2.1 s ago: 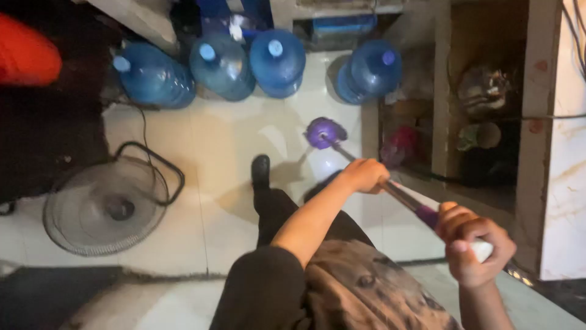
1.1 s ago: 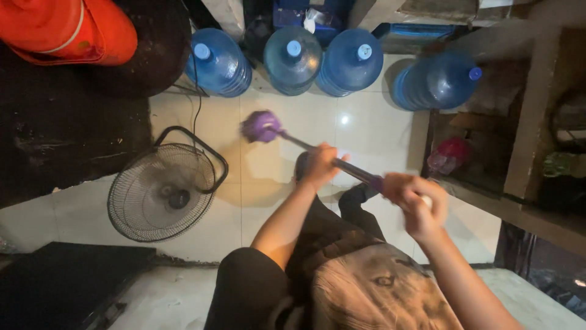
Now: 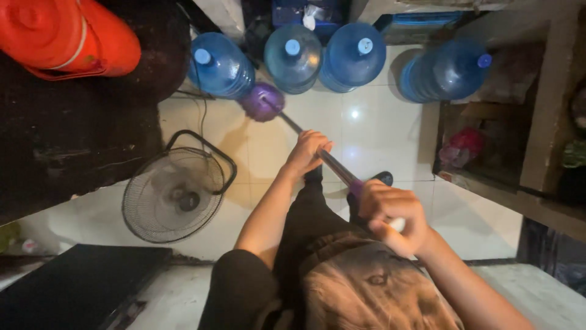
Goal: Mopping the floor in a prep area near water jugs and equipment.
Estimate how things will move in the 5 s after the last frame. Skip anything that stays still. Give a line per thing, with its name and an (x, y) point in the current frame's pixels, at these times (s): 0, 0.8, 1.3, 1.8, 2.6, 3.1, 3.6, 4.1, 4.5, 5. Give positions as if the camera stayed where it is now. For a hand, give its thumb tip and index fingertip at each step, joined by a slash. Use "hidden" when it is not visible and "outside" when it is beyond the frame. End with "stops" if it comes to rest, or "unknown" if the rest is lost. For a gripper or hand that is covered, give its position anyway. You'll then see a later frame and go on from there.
purple spin mop with metal handle: (328, 159) (302, 167) (414, 183) (459, 182) (486, 184) (522, 237) (474, 212) (485, 289) (483, 277) (487, 310)
left hand: (330, 144)/(319, 149) (310, 162)/(298, 166) (415, 184)/(393, 178) (426, 179)/(433, 178) (446, 168)/(446, 167) (484, 233)/(484, 227) (439, 204)/(442, 202) (448, 286)/(444, 274) (442, 250)/(442, 250) (450, 291)/(449, 280)
right hand: (374, 222)/(384, 228) (334, 217)/(339, 208) (546, 256)/(494, 259) (558, 255)/(537, 256) outside/(580, 274) outside (536, 311)/(503, 301) outside outside outside

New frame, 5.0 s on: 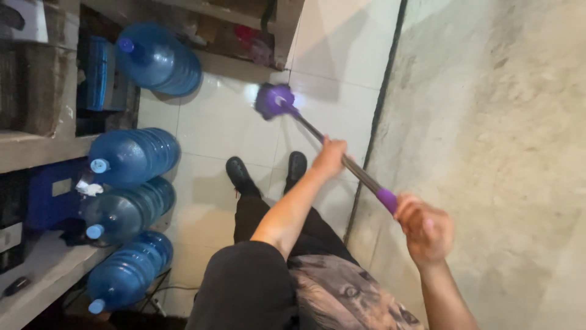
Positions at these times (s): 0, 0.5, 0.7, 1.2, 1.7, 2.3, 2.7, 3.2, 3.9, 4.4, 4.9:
purple spin mop with metal handle: (347, 162) (394, 195) (363, 188) (376, 183) (404, 207) (247, 194) (247, 197) (371, 264) (331, 273) (216, 291) (197, 312)
left hand: (355, 157)/(345, 153) (385, 198)/(380, 192) (352, 188)/(351, 185) (362, 178)/(364, 175) (396, 208)/(397, 204) (252, 187)/(251, 180) (254, 192)/(253, 178) (381, 261)/(373, 246) (337, 261)/(325, 252) (236, 251)/(229, 267) (216, 276)/(212, 285)
right hand: (430, 222)/(419, 237) (460, 250)/(450, 265) (433, 246)/(428, 265) (492, 226)/(480, 249) (436, 261)/(449, 275) (272, 236)/(273, 225) (283, 246)/(282, 232) outside outside (233, 327)/(228, 305) outside

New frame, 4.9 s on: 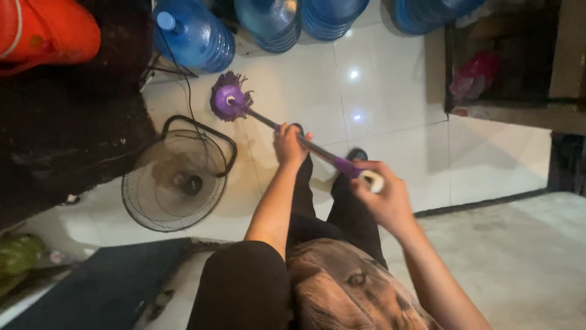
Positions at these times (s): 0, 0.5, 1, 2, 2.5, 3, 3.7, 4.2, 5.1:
purple spin mop with metal handle: (307, 144) (459, 161) (488, 182) (386, 163) (467, 179) (426, 175) (358, 152) (444, 156) (375, 133)
left hand: (310, 135)/(297, 135) (477, 157)/(450, 154) (496, 179)/(472, 175) (401, 156)/(382, 146) (475, 178)/(457, 168) (440, 174)/(414, 169) (365, 145)/(354, 140) (459, 164)/(448, 144) (390, 131)/(369, 132)
right hand: (350, 183)/(354, 167) (564, 237)/outside outside (500, 211)/(510, 204) (522, 244)/(551, 244) (530, 235)/(545, 243) (432, 165)/(445, 165) (516, 231)/(552, 245) (437, 182)/(450, 168)

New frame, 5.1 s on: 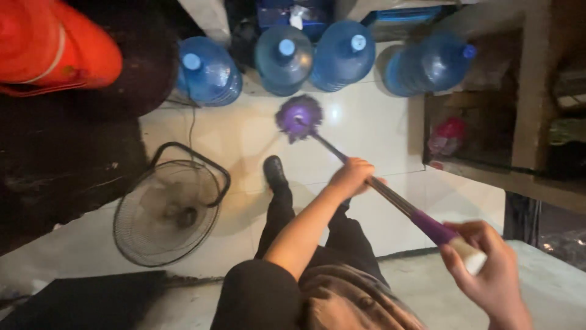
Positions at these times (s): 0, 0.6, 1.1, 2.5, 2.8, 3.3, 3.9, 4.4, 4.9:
purple spin mop with metal handle: (375, 184) (324, 176) (333, 162) (399, 177) (423, 150) (419, 144) (471, 245) (441, 218) (460, 293)
left hand: (385, 182)/(364, 180) (337, 172)/(321, 176) (328, 164)/(333, 163) (391, 174)/(383, 171) (406, 147)/(405, 142) (405, 181)/(411, 168) (472, 289)/(463, 274) (436, 260)/(432, 239) outside/(454, 319)
right hand: (443, 245)/(455, 232) (382, 229)/(392, 212) (388, 228)/(411, 224) (437, 237)/(456, 226) (460, 208)/(475, 210) (448, 226)/(459, 219) outside (451, 320)/(460, 329) outside

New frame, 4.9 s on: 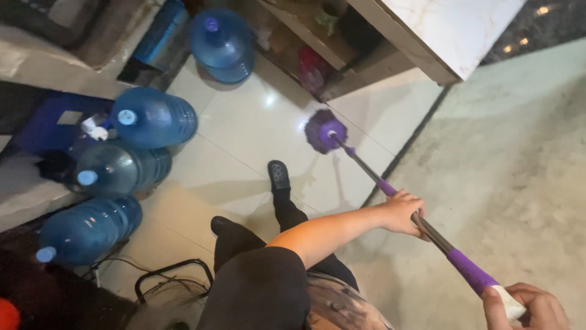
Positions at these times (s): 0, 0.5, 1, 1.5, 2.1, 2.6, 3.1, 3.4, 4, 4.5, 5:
purple spin mop with metal handle: (392, 193) (414, 242) (287, 218) (325, 252) outside (315, 296) (254, 262) (298, 302) (331, 293) (113, 313) (52, 322)
left hand: (425, 242)/(420, 215) (415, 253)/(410, 240) (291, 217)/(289, 210) (330, 254)/(332, 235) outside (323, 291)/(308, 280) (268, 252)/(257, 237) (307, 291)/(301, 269) (331, 302)/(323, 293) (155, 270)/(153, 282) (97, 267)/(100, 282)
right hand: (493, 288)/(511, 312) (465, 303)/(473, 301) (330, 288)/(342, 279) outside outside outside outside outside outside outside outside

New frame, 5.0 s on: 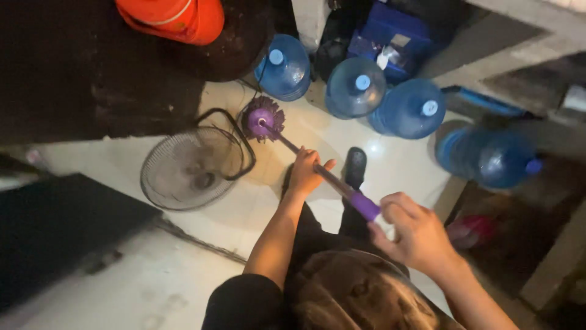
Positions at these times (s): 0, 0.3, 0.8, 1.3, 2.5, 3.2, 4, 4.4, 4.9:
purple spin mop with metal handle: (320, 171) (365, 157) (369, 147) (378, 145) (427, 181) (443, 241) (426, 261) (390, 229) (457, 295)
left hand: (334, 161)/(317, 165) (378, 152)/(359, 154) (370, 147)/(358, 149) (382, 144)/(365, 146) (403, 188)/(388, 180) (425, 242)/(421, 234) (411, 255)/(400, 243) (374, 225)/(366, 218) (440, 289)/(439, 276)
right hand: (372, 226)/(389, 221) (425, 215)/(447, 212) (444, 200)/(464, 186) (452, 183)/(466, 175) (489, 225)/(499, 230) (462, 305)/(470, 316) (452, 321)/outside (428, 282)/(432, 279) outside

